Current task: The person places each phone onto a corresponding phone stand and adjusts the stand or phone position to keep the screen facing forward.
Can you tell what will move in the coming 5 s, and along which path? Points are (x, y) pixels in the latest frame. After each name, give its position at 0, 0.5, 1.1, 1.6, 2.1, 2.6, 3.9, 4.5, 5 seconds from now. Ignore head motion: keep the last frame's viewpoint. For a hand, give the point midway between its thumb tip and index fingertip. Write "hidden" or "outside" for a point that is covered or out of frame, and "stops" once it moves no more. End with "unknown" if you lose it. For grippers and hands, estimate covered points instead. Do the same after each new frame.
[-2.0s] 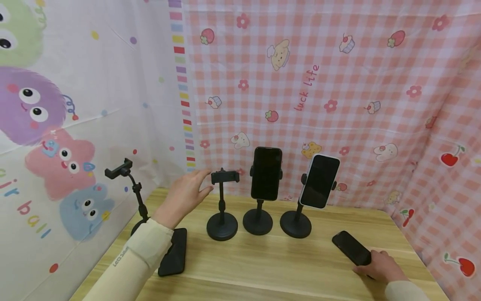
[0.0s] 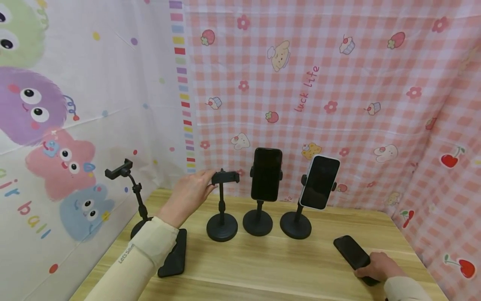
black smartphone: (356, 258) (356, 259) (350, 257) (335, 251) (321, 247) (303, 245) (259, 231) (251, 225) (249, 223)
right hand: (355, 263) (354, 265) (347, 263) (335, 259) (320, 255) (303, 252) (262, 240) (254, 233) (251, 230)

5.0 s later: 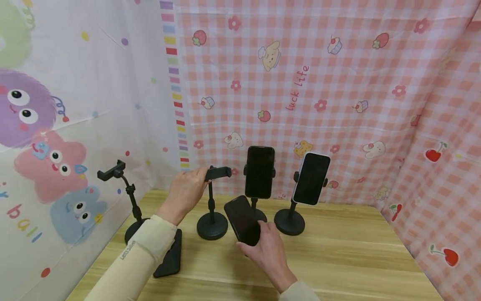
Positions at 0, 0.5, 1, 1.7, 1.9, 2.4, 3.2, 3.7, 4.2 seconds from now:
black smartphone: (243, 221) (239, 214) (234, 208) (227, 194) (225, 189) (219, 180) (217, 173) stops
right hand: (246, 228) (241, 222) (235, 215) (227, 201) (226, 198) (221, 189) (217, 185) stops

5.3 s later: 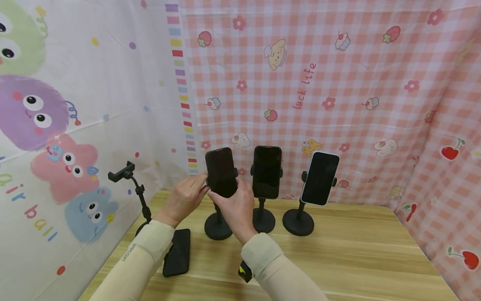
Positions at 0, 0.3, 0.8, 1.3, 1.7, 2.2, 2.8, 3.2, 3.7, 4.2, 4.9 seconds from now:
black round-base phone stand: (218, 211) (218, 211) (218, 211) (218, 210) (218, 210) (218, 210) (223, 206) stops
left hand: (209, 179) (210, 179) (210, 180) (209, 180) (207, 178) (211, 182) (208, 174) (206, 172) (206, 169) (210, 167) (211, 169)
right hand: (221, 183) (224, 180) (224, 179) (225, 178) (223, 178) (228, 171) (225, 172) (224, 171) (223, 168) (224, 165) (221, 169)

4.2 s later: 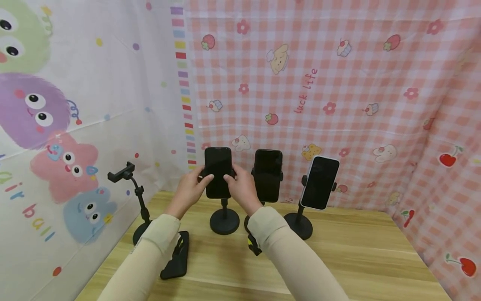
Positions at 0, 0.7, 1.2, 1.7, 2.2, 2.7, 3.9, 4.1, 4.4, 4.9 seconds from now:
left hand: (210, 169) (211, 171) (209, 169) (209, 168) (212, 169) (209, 172) (213, 179) (211, 177) (209, 182) (209, 192)
right hand: (224, 168) (222, 171) (226, 169) (224, 168) (224, 166) (222, 169) (223, 179) (224, 180) (225, 189) (226, 205)

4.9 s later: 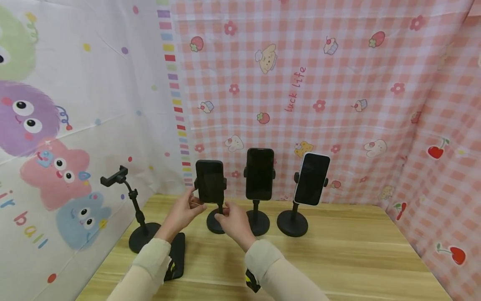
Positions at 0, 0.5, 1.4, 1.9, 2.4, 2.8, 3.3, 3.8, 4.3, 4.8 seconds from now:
left hand: (203, 193) (203, 203) (196, 219) (189, 224) (176, 225) (158, 227) (145, 211) (143, 207) stops
right hand: (220, 205) (228, 223) (263, 236) (296, 248) (317, 264) (316, 263) (315, 266) stops

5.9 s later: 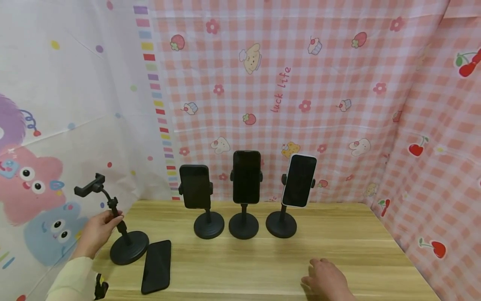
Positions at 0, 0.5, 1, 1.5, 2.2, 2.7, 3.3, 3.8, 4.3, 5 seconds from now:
black round-base phone stand: (118, 218) (121, 212) (141, 213) (161, 219) (200, 233) (219, 231) (224, 232) stops
left hand: (127, 212) (128, 205) (147, 207) (166, 214) (204, 226) (223, 224) (227, 221) stops

